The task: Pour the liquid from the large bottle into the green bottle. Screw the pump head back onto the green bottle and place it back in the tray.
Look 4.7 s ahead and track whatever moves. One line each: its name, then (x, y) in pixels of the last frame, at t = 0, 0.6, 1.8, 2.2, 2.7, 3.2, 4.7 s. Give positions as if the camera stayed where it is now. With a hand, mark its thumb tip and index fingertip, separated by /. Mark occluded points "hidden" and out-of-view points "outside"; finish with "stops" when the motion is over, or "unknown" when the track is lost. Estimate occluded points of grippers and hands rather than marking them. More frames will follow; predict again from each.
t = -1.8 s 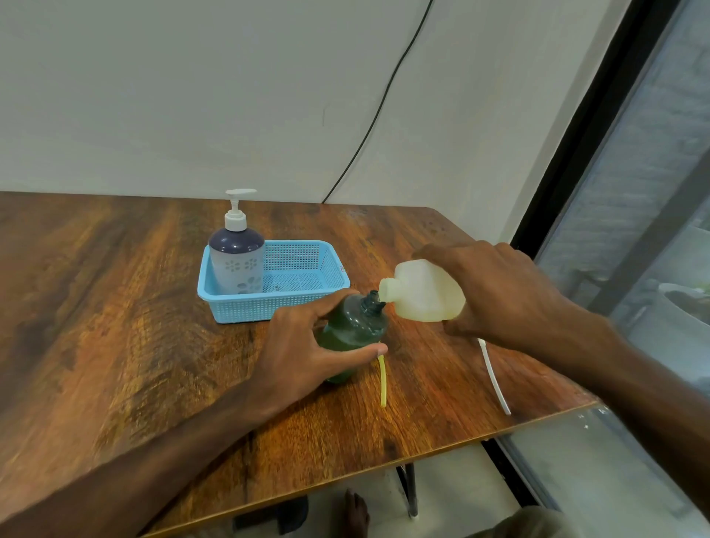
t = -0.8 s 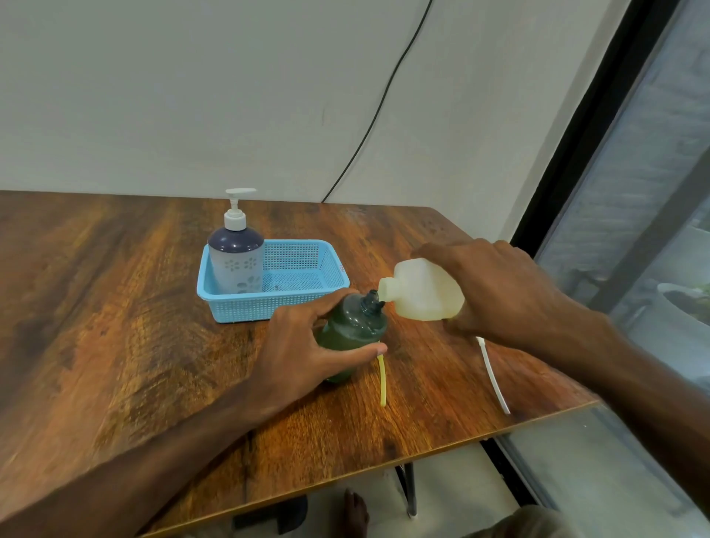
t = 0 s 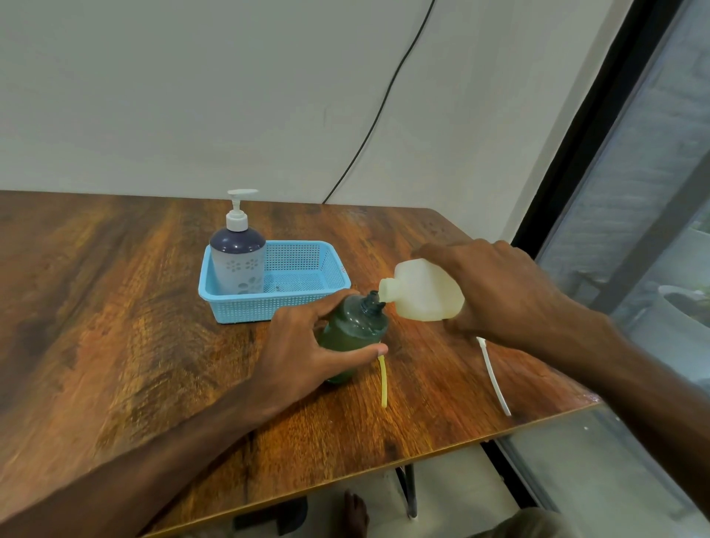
large translucent white bottle: (429, 291) (428, 289) (427, 289) (427, 290) (433, 308) (433, 302) (448, 281)
green bottle: (352, 332) (351, 332) (350, 333) (350, 332) (348, 332) (342, 324) (341, 320)
left hand: (384, 353)/(365, 293) (383, 352)/(364, 291) (381, 352)/(362, 291) (383, 352)/(363, 293) (379, 346)/(355, 288) (372, 340)/(339, 284) (373, 334)/(343, 283)
right hand: (434, 315)/(412, 247) (431, 316)/(407, 246) (431, 317)/(406, 247) (431, 321)/(408, 251) (420, 335)/(428, 264) (418, 307)/(451, 265) (391, 303)/(386, 273)

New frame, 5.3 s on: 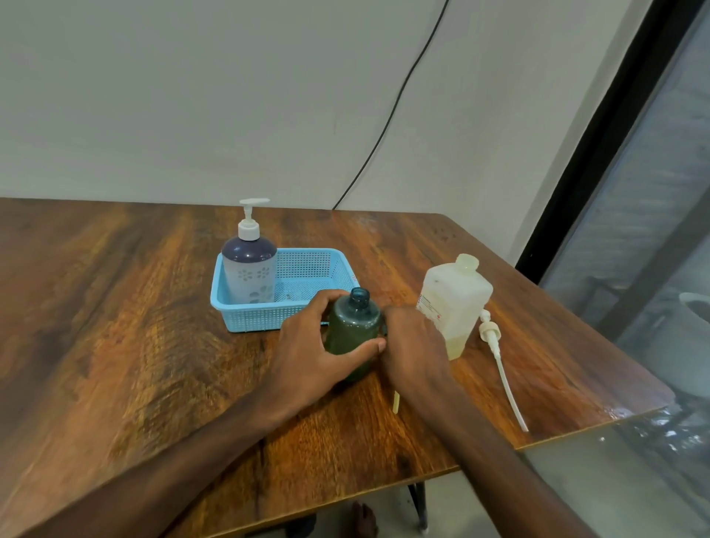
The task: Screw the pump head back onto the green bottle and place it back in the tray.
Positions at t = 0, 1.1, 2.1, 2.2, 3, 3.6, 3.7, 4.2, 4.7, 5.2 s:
green bottle: (354, 332) (353, 334) (374, 354) (376, 353) (386, 354) stops
green pump head with yellow tube: (396, 399) (420, 193) (404, 288) (408, 290) (419, 289) (427, 294) (426, 294) (426, 295) (426, 303) (426, 303)
left hand: (386, 345)/(355, 293) (388, 346)/(356, 295) (403, 365)/(385, 308) (396, 354)/(385, 295) (394, 320)/(399, 288) (399, 314)/(397, 281) (393, 312)/(397, 285) (418, 310)/(408, 281) (413, 329)/(419, 296) (394, 317)/(390, 278)
right hand: (380, 331)/(377, 317) (406, 196)/(417, 163) (381, 320)/(397, 285) (379, 320)/(401, 284) (374, 343)/(392, 299) (376, 341)/(394, 303) (376, 340)/(395, 299) (376, 341)/(391, 306) (376, 343)/(391, 305) (376, 341)/(395, 299)

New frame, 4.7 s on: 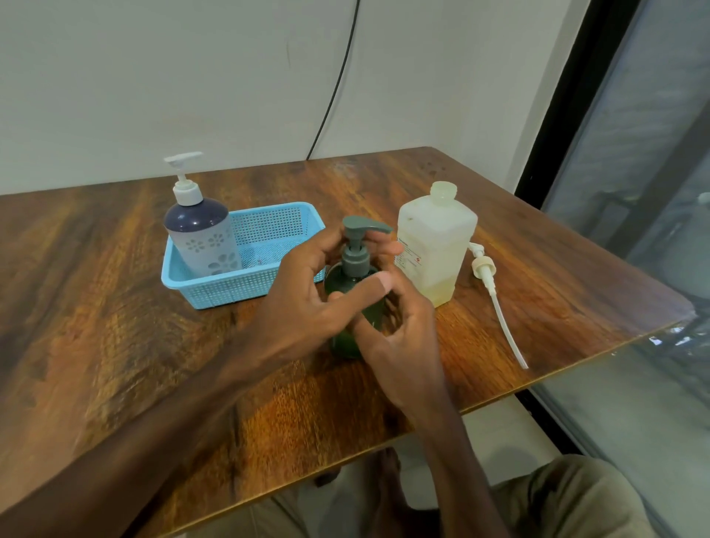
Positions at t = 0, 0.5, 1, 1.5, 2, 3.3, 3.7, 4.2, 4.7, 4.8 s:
left hand: (382, 278)/(386, 239) (360, 267)/(350, 223) (371, 270)/(355, 235) (377, 260)/(363, 241) (372, 260)/(373, 250) (366, 263)/(374, 243) (366, 263)/(374, 243) (366, 262)/(374, 244) (365, 258)/(371, 240) (340, 247)/(351, 235)
right hand: (343, 299)/(357, 254) (341, 297)/(360, 246) (344, 298)/(358, 253) (342, 298)/(359, 252) (339, 296)/(361, 249) (340, 298)/(364, 251) (339, 298)/(365, 251) (339, 299)/(363, 250) (338, 314)/(359, 253) (336, 314)/(360, 252)

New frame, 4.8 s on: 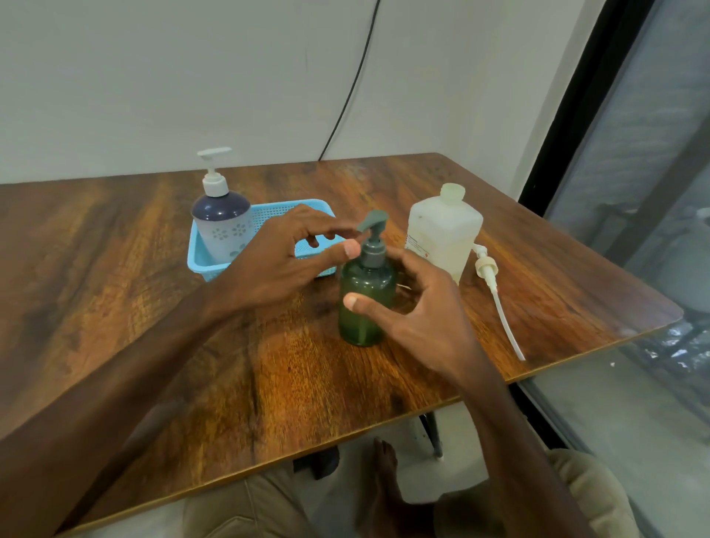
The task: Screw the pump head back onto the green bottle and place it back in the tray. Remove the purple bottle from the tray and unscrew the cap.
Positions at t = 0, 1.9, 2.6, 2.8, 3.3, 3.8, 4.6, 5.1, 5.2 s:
green bottle: (366, 301) (303, 216) stops
green pump head with yellow tube: (374, 237) (302, 174) stops
purple bottle with floral label: (223, 225) (218, 223) (301, 197) (355, 261) (368, 287) stops
white pump head of purple bottle: (212, 172) (216, 174) (306, 116) (362, 192) (370, 226) (370, 221) stops
left hand: (357, 237)/(366, 227) (283, 289)/(277, 268) (301, 259)/(305, 251) (292, 233)/(307, 225) (371, 238)/(387, 227) (409, 238)/(366, 234) (375, 245)/(365, 228) (401, 237)/(398, 236) (385, 242)/(390, 230)
right hand: (350, 297)/(372, 243) (199, 228)/(228, 191) (280, 198)/(318, 128) (339, 266)/(368, 201) (352, 295)/(376, 234) stops

